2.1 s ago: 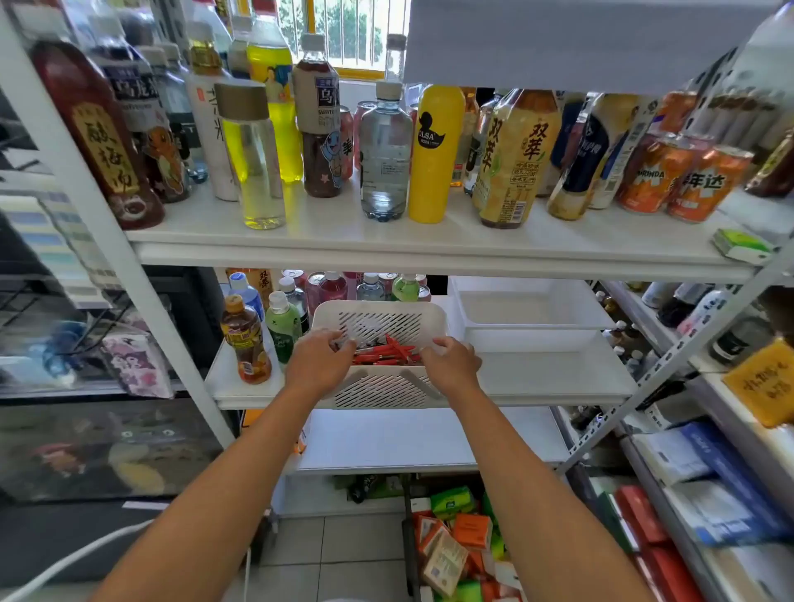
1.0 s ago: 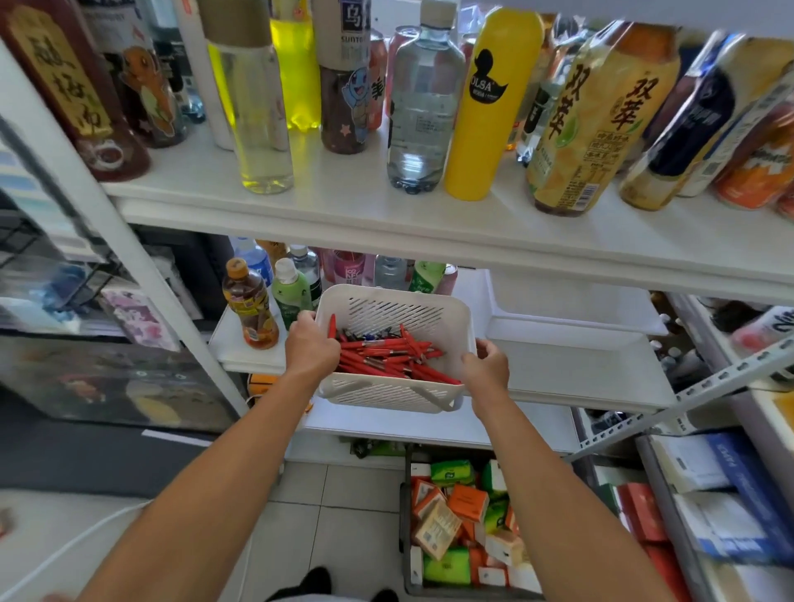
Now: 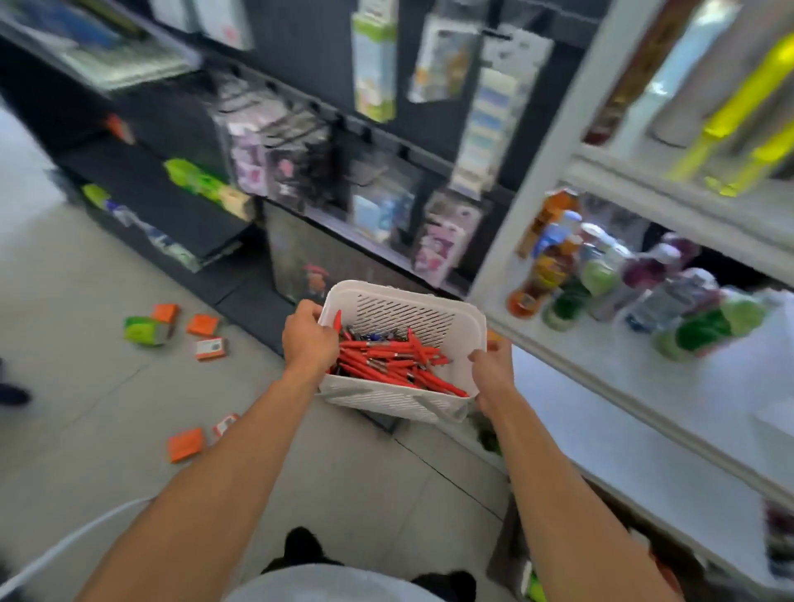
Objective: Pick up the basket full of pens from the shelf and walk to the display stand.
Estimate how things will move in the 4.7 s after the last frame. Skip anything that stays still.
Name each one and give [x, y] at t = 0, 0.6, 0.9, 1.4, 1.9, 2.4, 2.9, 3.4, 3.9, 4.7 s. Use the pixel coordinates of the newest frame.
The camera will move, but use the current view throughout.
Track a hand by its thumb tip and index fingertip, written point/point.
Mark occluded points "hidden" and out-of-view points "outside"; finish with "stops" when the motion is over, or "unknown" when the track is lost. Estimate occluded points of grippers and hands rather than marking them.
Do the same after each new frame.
white plastic basket of pens: [401, 351] [97, 283] outside outside outside outside outside outside outside outside
left hand: [333, 318]/[326, 320] outside outside outside outside outside outside outside outside outside
right hand: [476, 359]/[477, 342] [169, 252]/[144, 232] [66, 185]/[51, 175] outside outside outside outside outside outside outside

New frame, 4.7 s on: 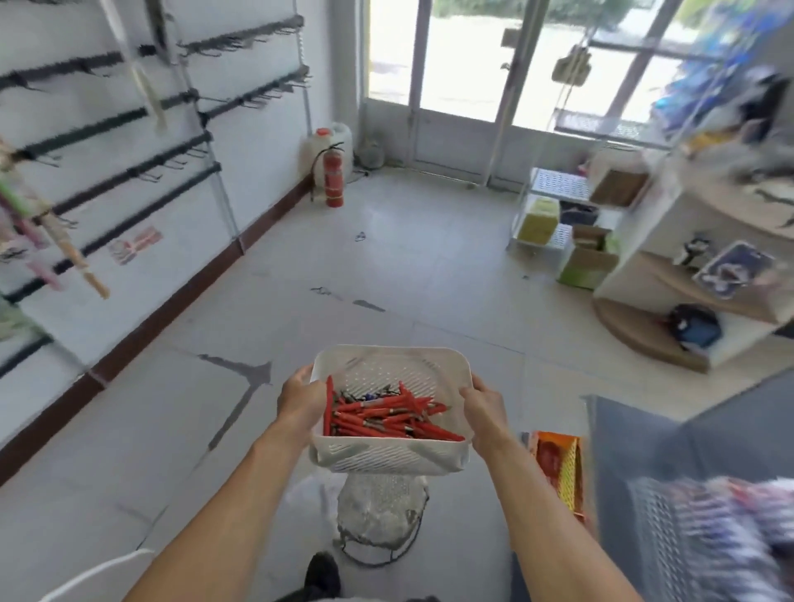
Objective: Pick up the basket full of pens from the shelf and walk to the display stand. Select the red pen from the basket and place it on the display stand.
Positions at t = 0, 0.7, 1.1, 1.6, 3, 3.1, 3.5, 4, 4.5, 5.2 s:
white plastic basket of pens: [391, 408] [506, 368] [596, 405] [607, 467] [485, 521] [482, 523] [474, 523] [480, 527] [476, 528] [474, 532]
left hand: [331, 379]/[323, 359] [478, 306]/[466, 298] [579, 336]/[574, 325] [618, 406]/[626, 416] [497, 483]/[499, 480] [497, 487]/[495, 485] [484, 491]/[487, 496] [487, 492]/[495, 500] [489, 496]/[494, 499] [462, 508]/[465, 519]
right hand: [458, 385]/[452, 367] [571, 386]/[574, 365] [670, 454]/[675, 432] [633, 537]/[637, 543] [484, 565]/[500, 569] [478, 566]/[492, 570] [474, 552]/[480, 559] [478, 559]/[487, 568] [475, 560]/[481, 580] [462, 544]/[466, 547]

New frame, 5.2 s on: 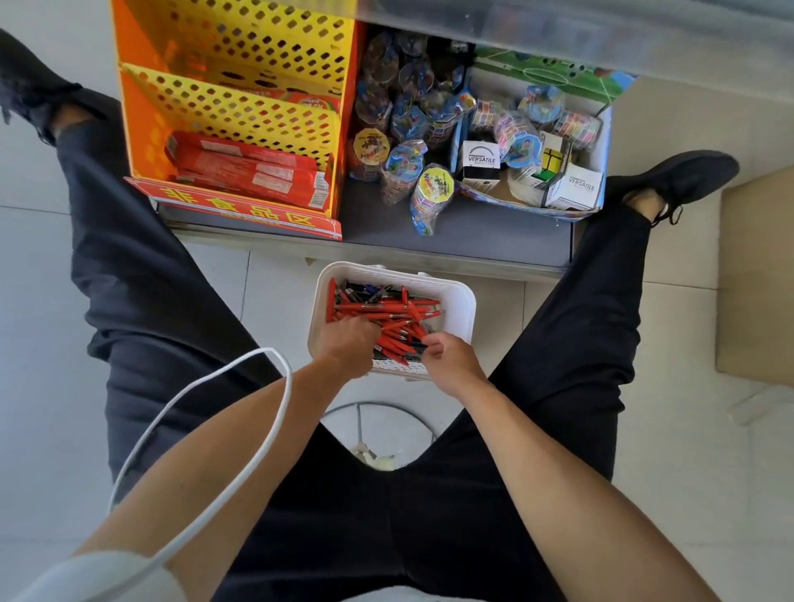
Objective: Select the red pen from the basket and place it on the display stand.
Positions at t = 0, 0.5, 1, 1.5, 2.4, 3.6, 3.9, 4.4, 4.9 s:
bunch of red pens: hidden hidden [389, 314] [340, 326] [345, 329] [331, 338] [335, 336] stops
left hand: [360, 349]/[374, 339] [371, 331]/[377, 326] [388, 319]/[379, 332] [345, 323]/[349, 322] [368, 301]/[366, 325] [347, 329]/[340, 328] [352, 330]/[348, 330] [362, 317]/[361, 330] [355, 328]/[358, 334]
right hand: [428, 351]/[423, 338] [428, 354]/[423, 344] [426, 343]/[416, 332] [403, 359]/[396, 363] [382, 367]/[379, 350] [391, 360]/[387, 369] [390, 361]/[385, 362] [373, 350]/[368, 344] [411, 364]/[418, 374]

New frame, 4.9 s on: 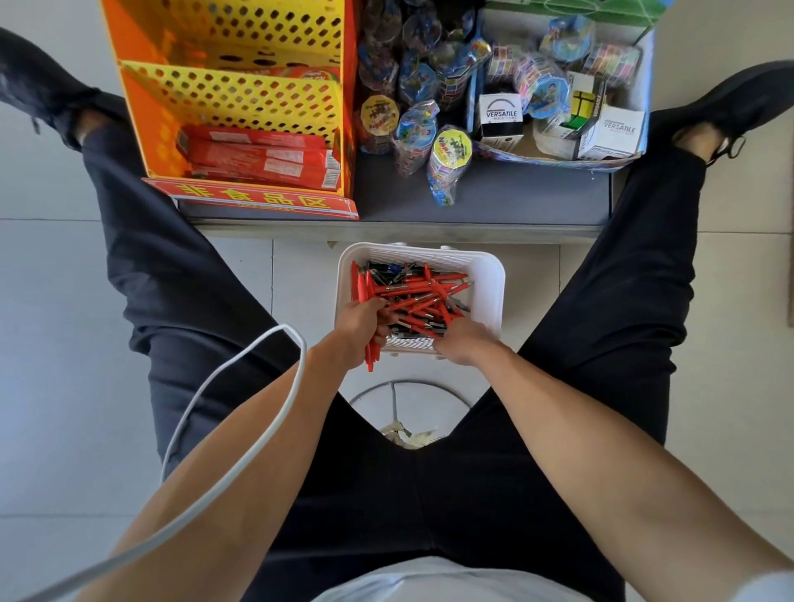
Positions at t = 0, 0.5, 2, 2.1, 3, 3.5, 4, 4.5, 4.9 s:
left hand: [381, 309]/[384, 315] [400, 305]/[387, 310] [382, 300]/[381, 304] [384, 300]/[381, 304] [383, 309]/[383, 314] [381, 311]/[380, 313] [401, 298]/[392, 312] [366, 308]/[370, 316] [370, 300]/[368, 309]
right hand: [442, 341]/[449, 350] [409, 350]/[404, 337] [445, 267]/[449, 259] [454, 267]/[461, 262] [422, 292]/[427, 285] [418, 307]/[420, 302] [412, 336]/[412, 322] [396, 292]/[383, 283] [362, 277]/[346, 267]

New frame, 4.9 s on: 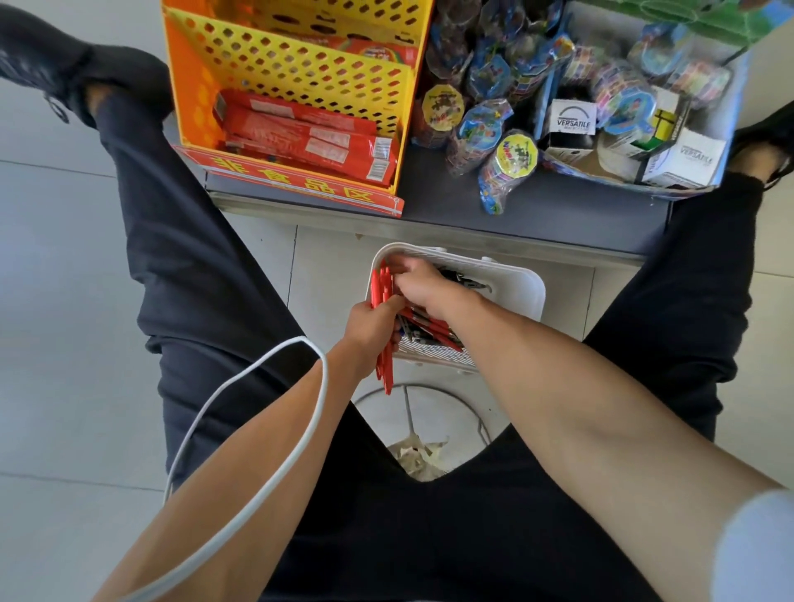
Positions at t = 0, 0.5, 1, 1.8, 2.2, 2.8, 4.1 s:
left hand: [402, 305]/[399, 315] [404, 318]/[399, 323] [405, 304]/[400, 318] [415, 325]/[416, 320] [410, 317]/[411, 316] [416, 315]/[413, 318] [411, 319]/[409, 315]
right hand: [393, 278]/[376, 264] [393, 301]/[382, 300] [407, 284]/[405, 283] [462, 342]/[454, 338] [465, 343]/[452, 327] [467, 338]/[456, 331] [463, 288]/[457, 281]

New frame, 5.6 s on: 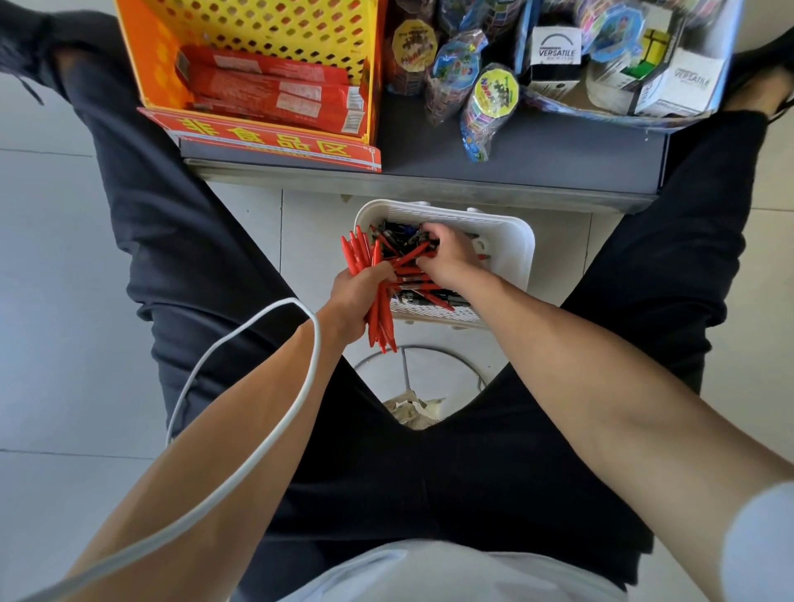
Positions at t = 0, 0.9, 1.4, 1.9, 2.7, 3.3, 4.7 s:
bunch of red pens: [371, 287] [384, 276] [387, 275] [391, 288] [441, 303] [424, 59] hidden
red pen: hidden hidden hidden hidden [479, 304] [486, 71] hidden
left hand: [394, 281]/[392, 278] [411, 263]/[403, 258] [407, 254]/[408, 263] [425, 274]/[417, 270] [516, 284]/[488, 278] outside unknown
right hand: [420, 257]/[424, 224] [443, 269]/[439, 266] [416, 295]/[414, 289] [462, 284]/[452, 288] [510, 283]/[479, 258] [526, 19]/outside unknown

